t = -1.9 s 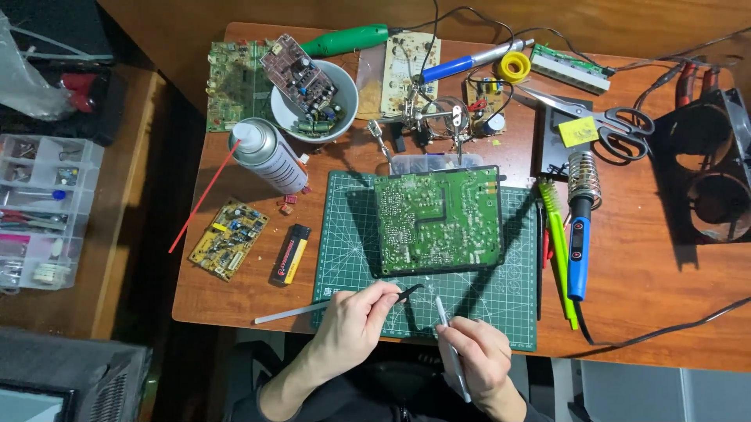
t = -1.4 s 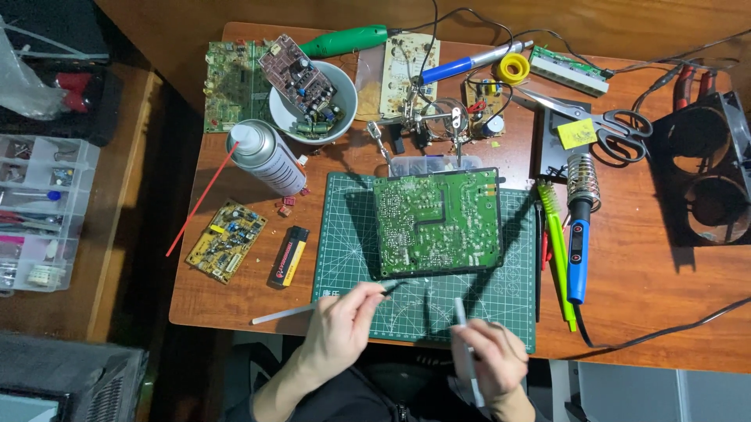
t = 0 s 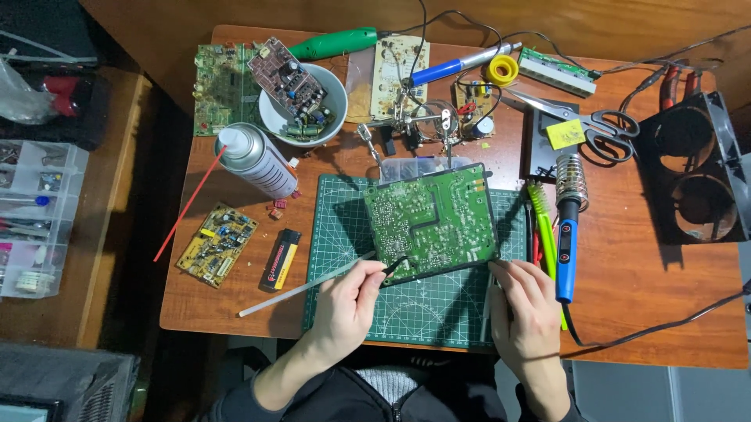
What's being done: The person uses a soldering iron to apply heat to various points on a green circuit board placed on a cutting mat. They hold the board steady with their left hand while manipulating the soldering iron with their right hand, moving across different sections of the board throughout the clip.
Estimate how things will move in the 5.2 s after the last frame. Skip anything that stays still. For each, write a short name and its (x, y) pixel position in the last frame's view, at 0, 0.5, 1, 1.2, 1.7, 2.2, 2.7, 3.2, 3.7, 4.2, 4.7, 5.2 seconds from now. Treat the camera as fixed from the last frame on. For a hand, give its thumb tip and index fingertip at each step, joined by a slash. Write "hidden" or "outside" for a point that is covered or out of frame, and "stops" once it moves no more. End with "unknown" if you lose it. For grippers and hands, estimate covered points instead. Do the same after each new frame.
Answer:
blue soldering iron with display: (568, 224) (568, 224) (563, 224) (568, 229) (571, 340) (488, 272) (477, 286) (472, 288) (469, 286) (468, 289) (464, 307) (465, 303)
black tweezers: (392, 267) (374, 265) (382, 267) (379, 269) hidden hidden hidden hidden hidden hidden hidden hidden
left hand: (381, 277)/(386, 277) (361, 272)/(366, 271) (371, 274)/(374, 273) (366, 276)/(370, 274) (362, 276)/(362, 275) (363, 274)/(365, 267) (366, 271)/(364, 268) (367, 275)/(366, 269) (363, 270)/(366, 265) (373, 277)/(369, 262) (364, 275)/(361, 266) (364, 274)/(360, 269)
right hand: (497, 286)/(493, 264) (539, 263)/(589, 247) (548, 235)/(566, 208) (555, 241)/(566, 220) (575, 373)/(585, 358) (503, 297)/(497, 272) (518, 307)/(490, 275) (498, 306)/(475, 278) (480, 295)/(473, 279) (478, 301)/(474, 282) (469, 309)/(467, 310) (476, 313)/(469, 293)

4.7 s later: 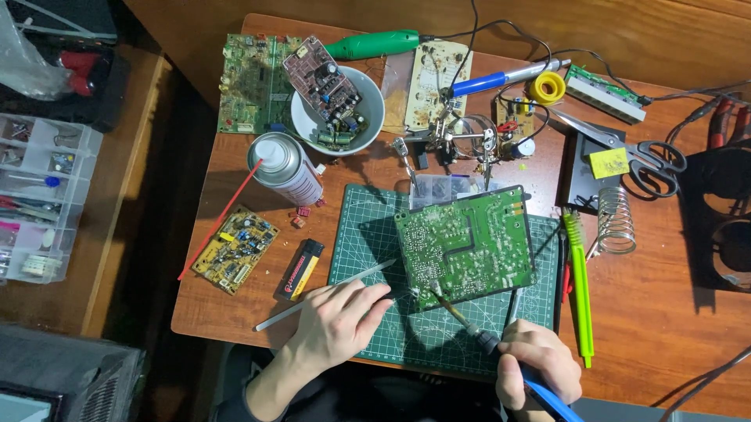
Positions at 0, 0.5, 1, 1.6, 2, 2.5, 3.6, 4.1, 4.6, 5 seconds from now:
right hand: (504, 353)/(499, 351) (512, 358)/(502, 333) (492, 345)/(498, 340) (491, 344)/(497, 348) (488, 345)/(495, 347) stops

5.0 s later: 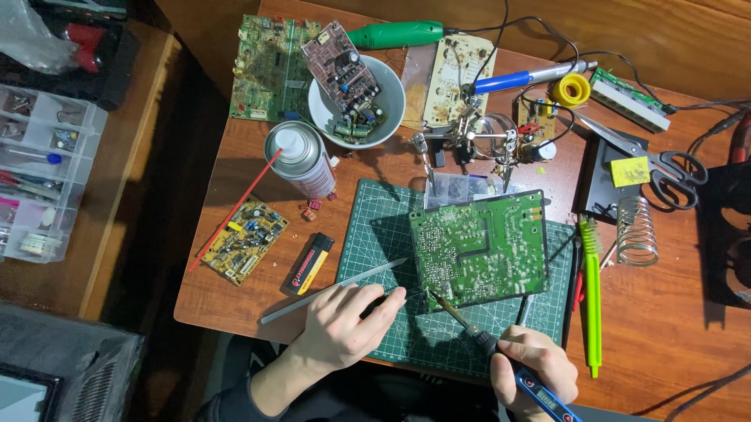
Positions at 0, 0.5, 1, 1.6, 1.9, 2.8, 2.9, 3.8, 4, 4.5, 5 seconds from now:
left hand: (401, 297)/(401, 294) (394, 296)/(403, 296) (395, 305)/(408, 306) (396, 309)/(408, 308) (395, 309)/(408, 307) (399, 312)/(407, 308) (401, 313)/(408, 307) (401, 307)/(405, 304) (405, 309)/(403, 306) (403, 310)/(405, 301) (406, 309)/(403, 298)

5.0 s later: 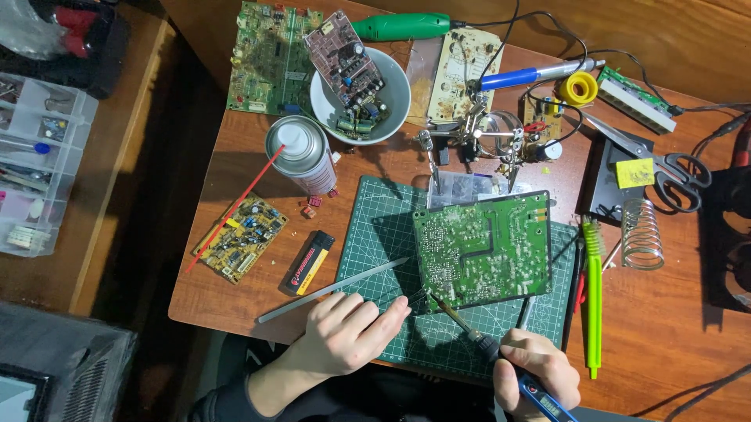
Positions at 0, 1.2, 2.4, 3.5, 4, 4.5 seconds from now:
black tweezers: (384, 312) (383, 311) (372, 300) hidden hidden hidden
left hand: (408, 310)/(406, 299) (405, 308)/(405, 301) (382, 310)/(392, 301) (422, 267)/(433, 228) (426, 269)/(437, 231) (428, 270)/(436, 235)
right hand: (500, 358)/(506, 359) (493, 359)/(500, 358) (496, 357)/(502, 355) (499, 362)/(505, 362) (494, 368)/(492, 373) (492, 364)/(490, 370)

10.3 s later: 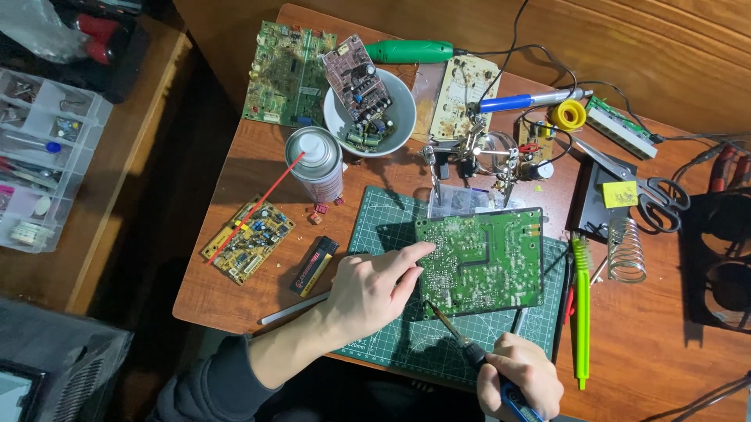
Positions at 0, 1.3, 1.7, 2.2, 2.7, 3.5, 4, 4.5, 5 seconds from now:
blue soldering iron with display: (483, 361) (483, 363) (483, 362) (481, 360) (487, 358) (504, 367) (525, 394) (522, 390) (493, 365)
right hand: (486, 361)/(485, 367) (484, 362)/(484, 366) (484, 363)/(484, 366) (482, 359)/(482, 363) (488, 353)/(488, 359) (505, 368)/(505, 369) (529, 390)/(527, 399) (528, 387)/(526, 397) (497, 365)/(496, 363)

